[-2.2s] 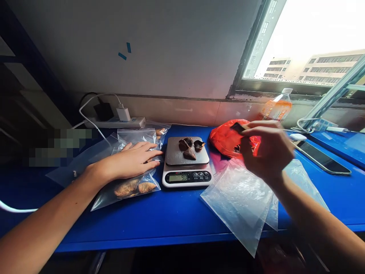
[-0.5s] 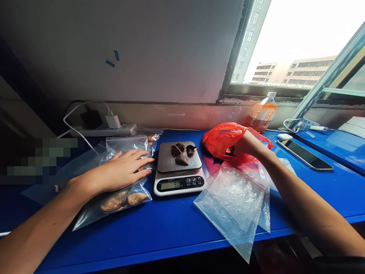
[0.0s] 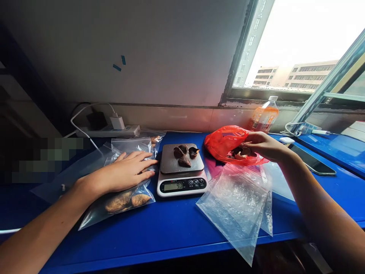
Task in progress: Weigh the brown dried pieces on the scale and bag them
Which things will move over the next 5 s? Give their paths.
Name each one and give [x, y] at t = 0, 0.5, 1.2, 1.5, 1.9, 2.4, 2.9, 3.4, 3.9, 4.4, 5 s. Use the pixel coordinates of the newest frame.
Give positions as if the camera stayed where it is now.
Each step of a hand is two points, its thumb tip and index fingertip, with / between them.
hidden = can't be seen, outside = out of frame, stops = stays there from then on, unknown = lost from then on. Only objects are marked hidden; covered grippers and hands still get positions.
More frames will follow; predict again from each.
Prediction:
clear zip bag: [234, 210] [234, 210] [234, 210] [234, 210] [234, 210] [234, 210] [234, 210] [235, 207] [231, 217] [163, 162] [148, 144]
left hand: [154, 172]/[157, 162] [154, 172]/[158, 163] [155, 172]/[158, 163] [154, 172]/[157, 163] [154, 172]/[156, 162] [154, 172]/[157, 163] [155, 172]/[158, 163] [153, 164]/[157, 154] [154, 163]/[159, 153] unknown
right hand: [239, 146]/[234, 147] [238, 140]/[238, 138] [210, 163]/[209, 165] [237, 143]/[236, 145] [253, 144]/[255, 146] [197, 162]/[198, 161] [233, 173]/[235, 176] [228, 172]/[227, 169] [230, 174]/[224, 167] [185, 170]/[185, 155] [156, 150]/[156, 151]

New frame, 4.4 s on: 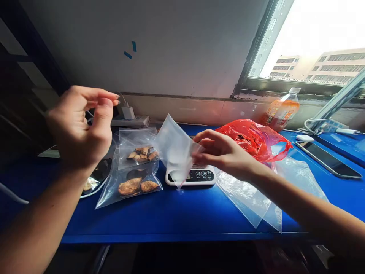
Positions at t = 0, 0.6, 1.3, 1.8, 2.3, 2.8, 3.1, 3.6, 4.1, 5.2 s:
dark brown dried pieces: [194, 147] [194, 147] [194, 147] [194, 147] [194, 147] [194, 147] [194, 147] [191, 147] [189, 148] [188, 140]
clear zip bag: [176, 148] [159, 131] [161, 128] [155, 128] [137, 82] [155, 137] [154, 137] [157, 142] stops
right hand: [195, 160]/[194, 145] [166, 139]/[166, 140] [172, 137]/[168, 139] [166, 137]/[160, 123] [169, 132]/[177, 95] [161, 154]/[157, 119] [166, 138]/[152, 120] [163, 149]/[160, 104] [180, 162]/[182, 138] [180, 146]/[183, 139]

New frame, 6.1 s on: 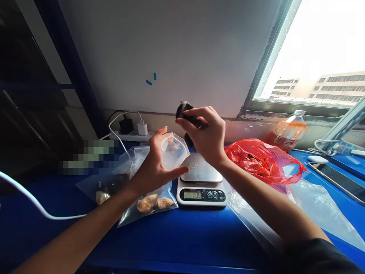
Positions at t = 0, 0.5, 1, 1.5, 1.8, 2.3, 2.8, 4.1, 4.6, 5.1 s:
dark brown dried pieces: [187, 116] [164, 139] [187, 162] [207, 182] [209, 181] [206, 176] [212, 199] [159, 163] [161, 157] hidden
clear zip bag: [173, 153] [165, 152] [163, 150] [194, 172] [198, 172] [198, 166] [200, 195] [154, 152] [163, 156] [163, 156]
left hand: [189, 172]/[166, 129] [182, 160]/[156, 123] [178, 160]/[155, 119] [178, 127]/[184, 132] [180, 140]/[178, 138] [176, 141]/[173, 144] [188, 153]/[183, 157] [134, 126]/[137, 124] [153, 143]/[154, 151] [157, 148]/[161, 154]
right hand: [180, 119]/[185, 116] [167, 129]/[171, 125] [174, 134]/[170, 132] [201, 141]/[209, 139] [199, 144]/[201, 131] [209, 138]/[207, 130] [193, 157]/[183, 149] [276, 138]/[267, 136] [258, 143]/[251, 133] [252, 156]/[246, 155]

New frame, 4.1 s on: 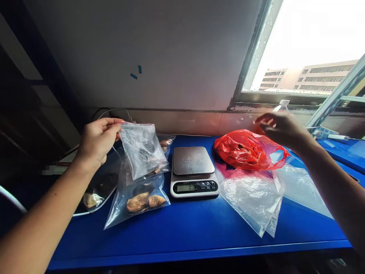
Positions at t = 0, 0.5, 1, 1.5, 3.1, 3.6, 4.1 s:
brown dried piece with pale edge: hidden hidden hidden [264, 130] [197, 161] stops
left hand: [119, 124]/[122, 122] [140, 141]/[142, 150] [146, 146]/[150, 152] [148, 148]/[154, 152] [156, 152]/[161, 156] [156, 154]/[161, 157] [157, 155]/[162, 158]
right hand: [261, 129]/[253, 127] [245, 135]/[238, 125] [240, 147]/[235, 147] [262, 127]/[265, 132] [248, 154]/[252, 155] [252, 143]/[250, 143] [251, 157]/[242, 153]

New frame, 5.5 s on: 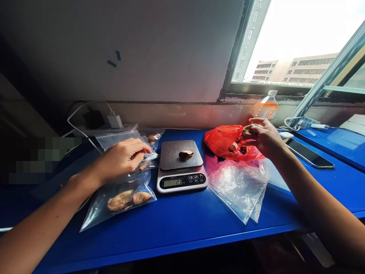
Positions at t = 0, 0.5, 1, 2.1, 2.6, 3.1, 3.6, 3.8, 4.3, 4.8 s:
clear zip bag with red seal: [238, 188] [238, 188] [238, 188] [238, 188] [239, 182] [254, 176] [202, 166] [176, 184] [146, 213] [145, 220]
large tan dried pieces: [248, 133] [241, 139] hidden [177, 147] stops
left hand: [146, 152]/[150, 155] [147, 152]/[150, 156] [145, 152]/[151, 155] [144, 151]/[148, 154] [145, 152]/[150, 154] [142, 151]/[149, 153] [157, 162]/[165, 159] [138, 143]/[150, 140] [167, 171]/[170, 171] [161, 174]/[168, 177]
right hand: [247, 128]/[251, 122] [238, 135]/[237, 131] unknown

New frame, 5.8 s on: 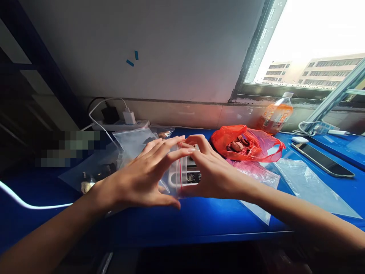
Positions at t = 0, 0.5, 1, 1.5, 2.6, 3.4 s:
clear zip bag with red seal: [168, 175] [157, 147] [159, 150] [150, 145] [149, 179] [149, 197]
brown dried piece with pale edge: hidden hidden hidden [166, 138] [170, 180] [172, 199]
large tan dried pieces: [186, 145] [185, 145] [191, 135] [161, 135] [147, 181] [147, 199]
left hand: [179, 203]/[193, 152] [172, 166]/[164, 121] [174, 166]/[169, 126] [174, 156]/[147, 115] [159, 134]/[157, 136] [170, 145]/[168, 147]
right hand: [179, 190]/[175, 152] [179, 153]/[178, 146] [183, 136]/[186, 135] unknown

